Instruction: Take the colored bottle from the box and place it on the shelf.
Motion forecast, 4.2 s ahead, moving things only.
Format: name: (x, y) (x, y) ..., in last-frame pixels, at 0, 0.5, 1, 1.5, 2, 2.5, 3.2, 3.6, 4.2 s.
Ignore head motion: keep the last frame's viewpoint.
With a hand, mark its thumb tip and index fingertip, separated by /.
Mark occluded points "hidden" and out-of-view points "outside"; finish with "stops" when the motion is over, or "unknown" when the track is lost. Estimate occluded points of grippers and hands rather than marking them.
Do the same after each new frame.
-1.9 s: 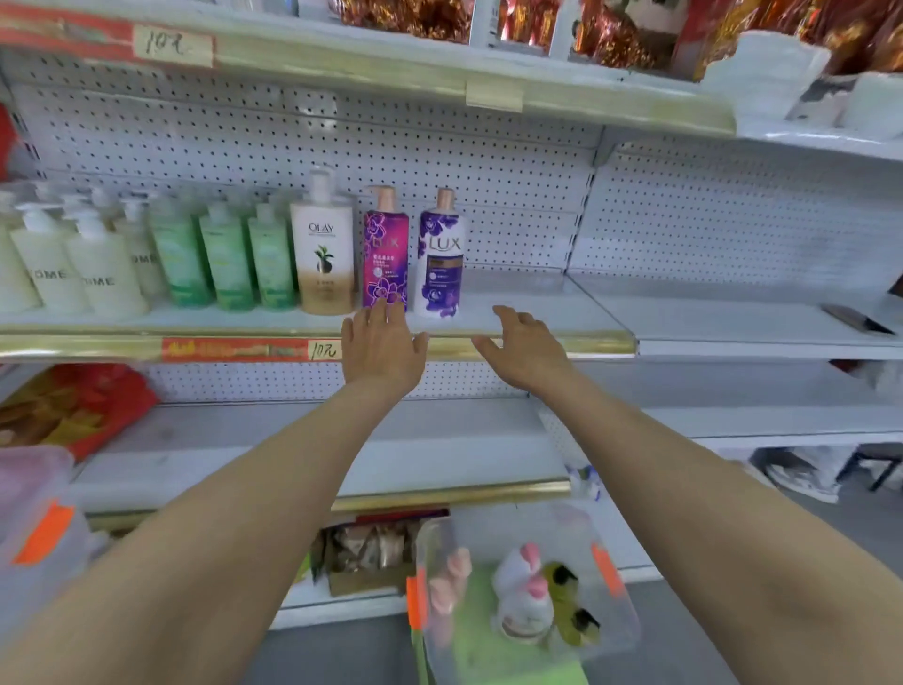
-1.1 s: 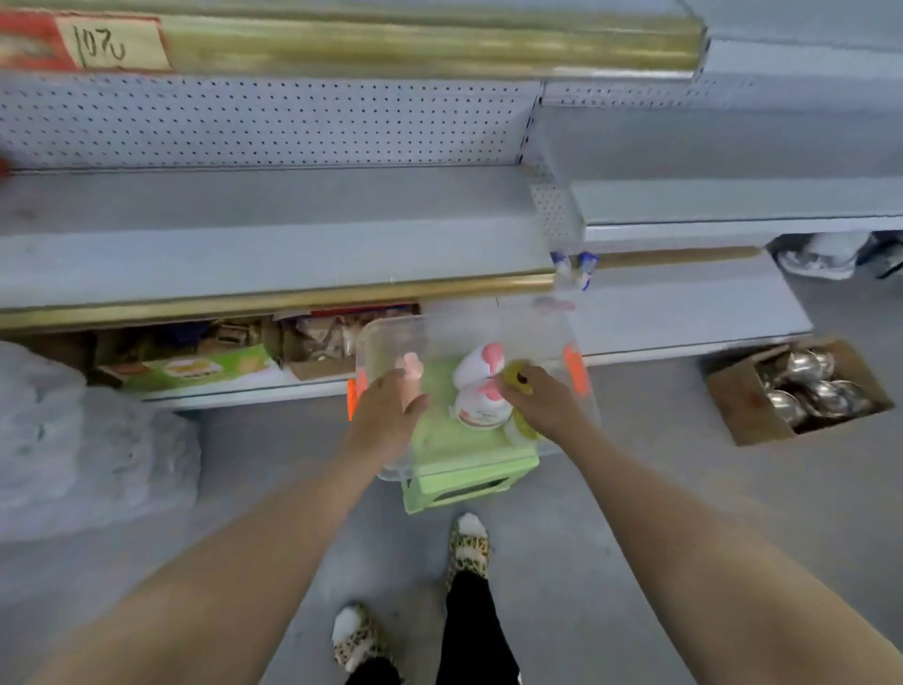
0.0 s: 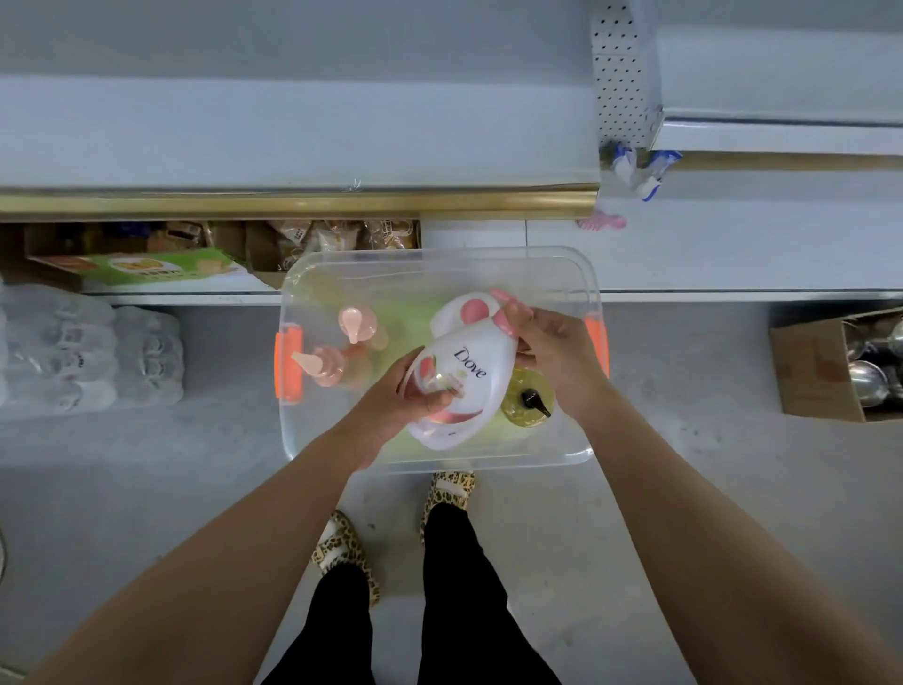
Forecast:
white Dove pump bottle: (460, 381) (509, 354) (554, 332) (560, 332) (520, 328) hidden hidden hidden hidden
white Dove pump bottle: (463, 314) (463, 314) (470, 319) (462, 355) (356, 401) outside outside outside hidden
left hand: (458, 402)/(445, 362) (492, 375)/(489, 373) (486, 349)/(457, 295) (480, 358)/(471, 338) (312, 366)/(370, 376) unknown
right hand: (506, 309)/(492, 305) (505, 338)/(504, 324) (557, 314)/(548, 306) (561, 317)/(552, 305) (536, 306)/(500, 294) unknown

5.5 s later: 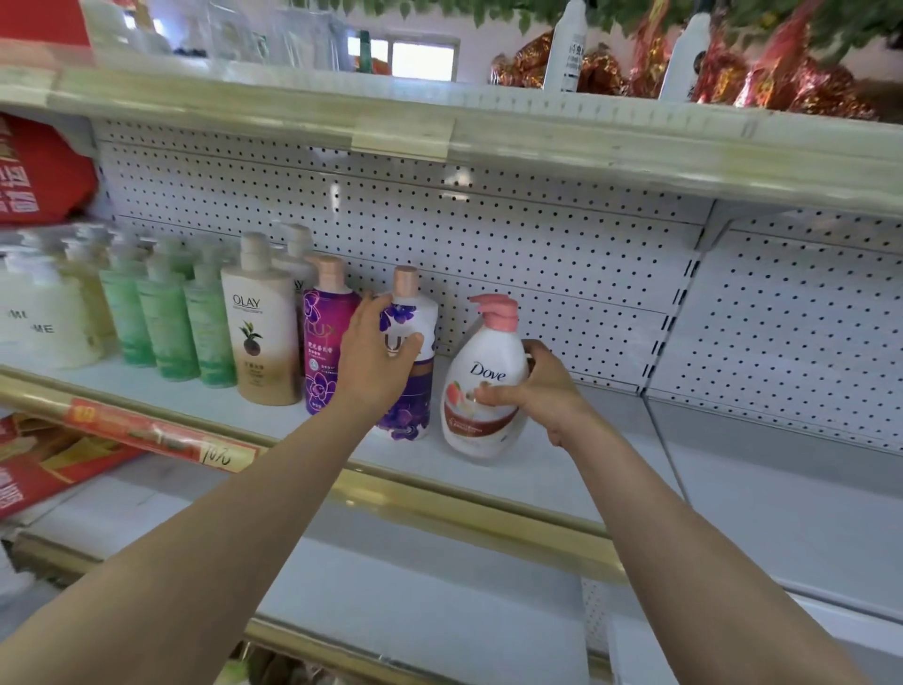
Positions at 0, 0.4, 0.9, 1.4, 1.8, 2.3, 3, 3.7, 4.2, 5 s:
left hand: (416, 332)/(390, 293) (411, 342)/(391, 294) (398, 374)/(377, 330) (359, 605)/(345, 547) outside outside outside outside outside outside
right hand: (473, 398)/(502, 355) (463, 410)/(493, 361) (489, 387)/(535, 334) (452, 626)/(509, 570) outside outside outside outside outside outside

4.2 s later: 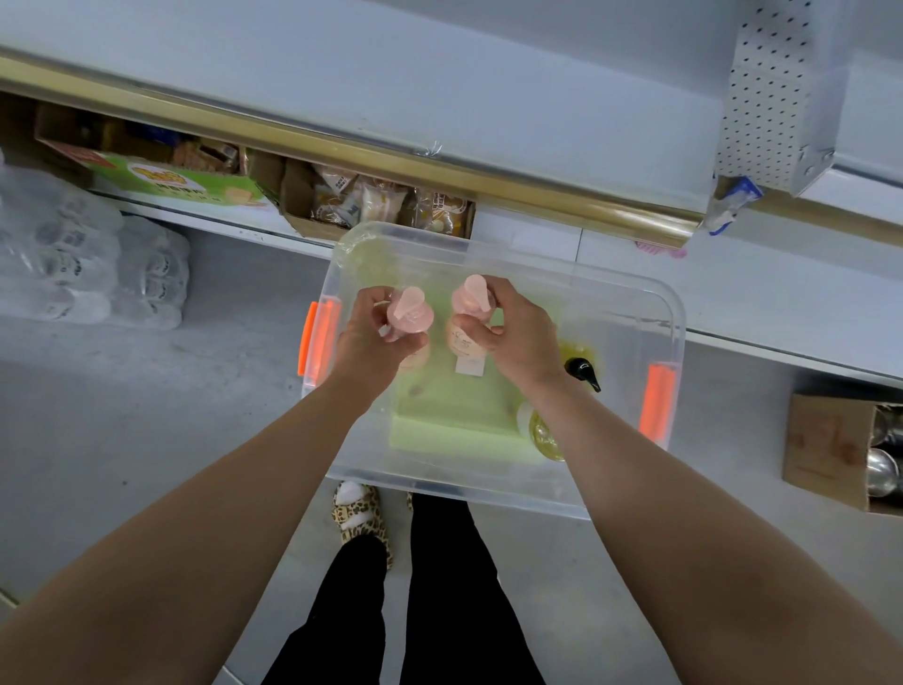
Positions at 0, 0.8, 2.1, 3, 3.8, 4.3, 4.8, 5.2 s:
slim pink pump bottle: (470, 316) (505, 376) hidden hidden hidden hidden hidden hidden
slim pink pump bottle: (409, 322) (414, 378) hidden hidden hidden hidden hidden hidden
left hand: (424, 339)/(397, 300) (412, 314)/(418, 303) unknown
right hand: (455, 317)/(472, 286) (514, 320)/(546, 289) unknown

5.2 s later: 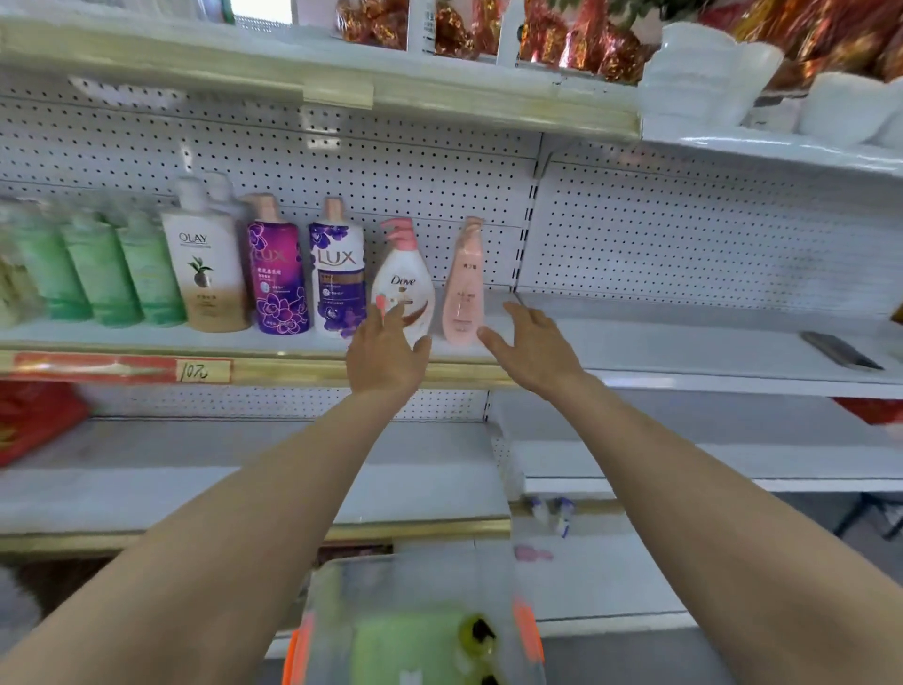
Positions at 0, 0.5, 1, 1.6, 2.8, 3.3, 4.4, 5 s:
yellow bottle with black pump: (477, 634) (477, 634) (477, 634) (471, 625) (451, 593) (458, 612) (443, 655) (437, 666)
yellow bottle with black pump: (485, 677) (485, 677) (485, 677) (485, 677) (474, 667) hidden (359, 666) (358, 674)
left hand: (425, 333)/(397, 303) (422, 505)/(402, 481) (436, 605)/(422, 591) (470, 677)/(453, 651) (491, 675)/(473, 651) (450, 658)/(457, 646) (416, 628)/(415, 644) (385, 673)/outside
right hand: (481, 327)/(508, 302) (477, 504)/(498, 488) (469, 655)/(482, 663) (458, 623)/(484, 604) (463, 547)/(454, 569) (465, 554)/(446, 583) (453, 680)/(458, 633) outside/(452, 661)

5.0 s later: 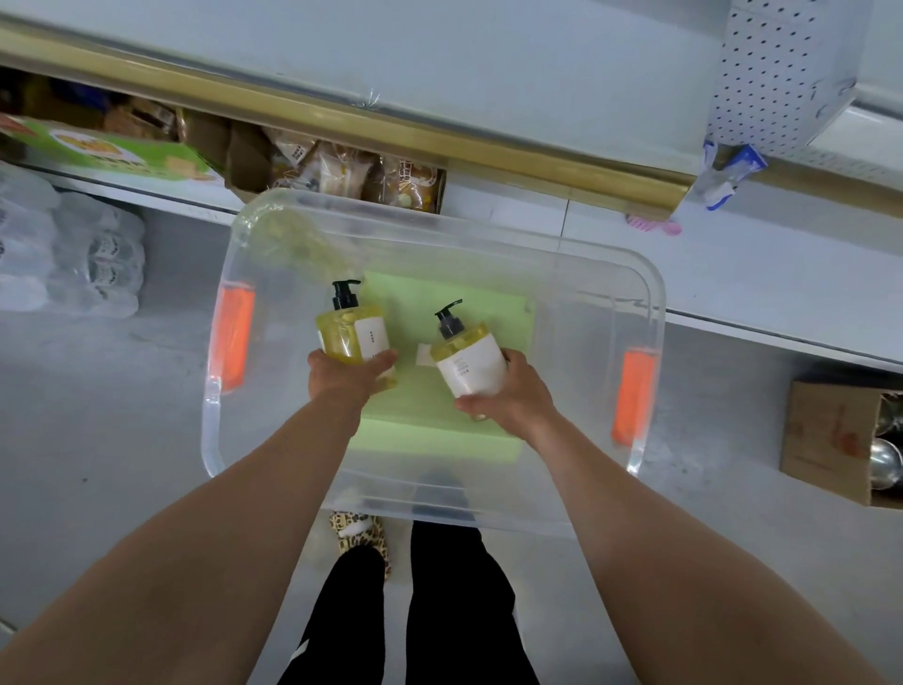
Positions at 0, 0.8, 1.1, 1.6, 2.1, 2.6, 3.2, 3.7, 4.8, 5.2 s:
yellow bottle with black pump: (470, 362) (660, 444) hidden hidden hidden hidden hidden hidden hidden hidden
yellow bottle with black pump: (356, 343) (346, 360) hidden hidden hidden hidden hidden hidden hidden hidden
left hand: (395, 352)/(338, 357) (365, 505)/(406, 367) unknown
right hand: (455, 403)/(494, 356) (671, 556)/(604, 419) unknown

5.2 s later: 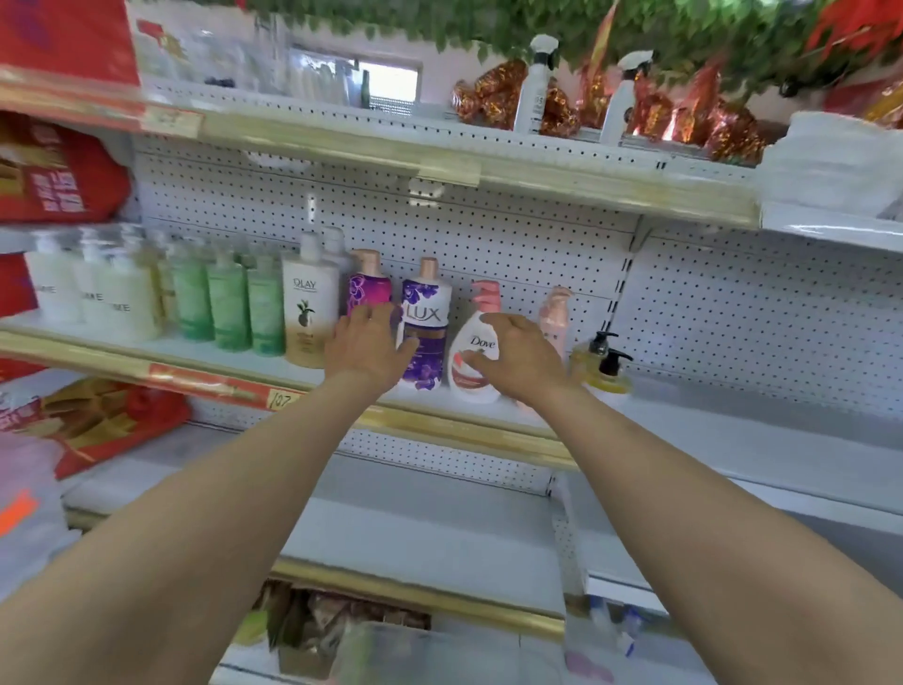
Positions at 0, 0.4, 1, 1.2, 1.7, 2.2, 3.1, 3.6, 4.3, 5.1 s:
left hand: (412, 335)/(386, 304) (271, 339)/(235, 305) (71, 295)/(56, 258) (56, 293)/(42, 257) (55, 271)/(51, 224) (69, 289)/(94, 234) (61, 258)/(50, 195) (64, 278)/(63, 236) (63, 276)/(62, 231) (188, 275)/(198, 240)
right hand: (465, 352)/(484, 315) (325, 338)/(353, 306) (121, 297)/(176, 268) (111, 284)/(163, 256) (89, 268)/(134, 232) (91, 291)/(123, 243) (75, 260)/(107, 216) (86, 275)/(107, 233) (78, 270)/(98, 231) (204, 285)/(226, 256)

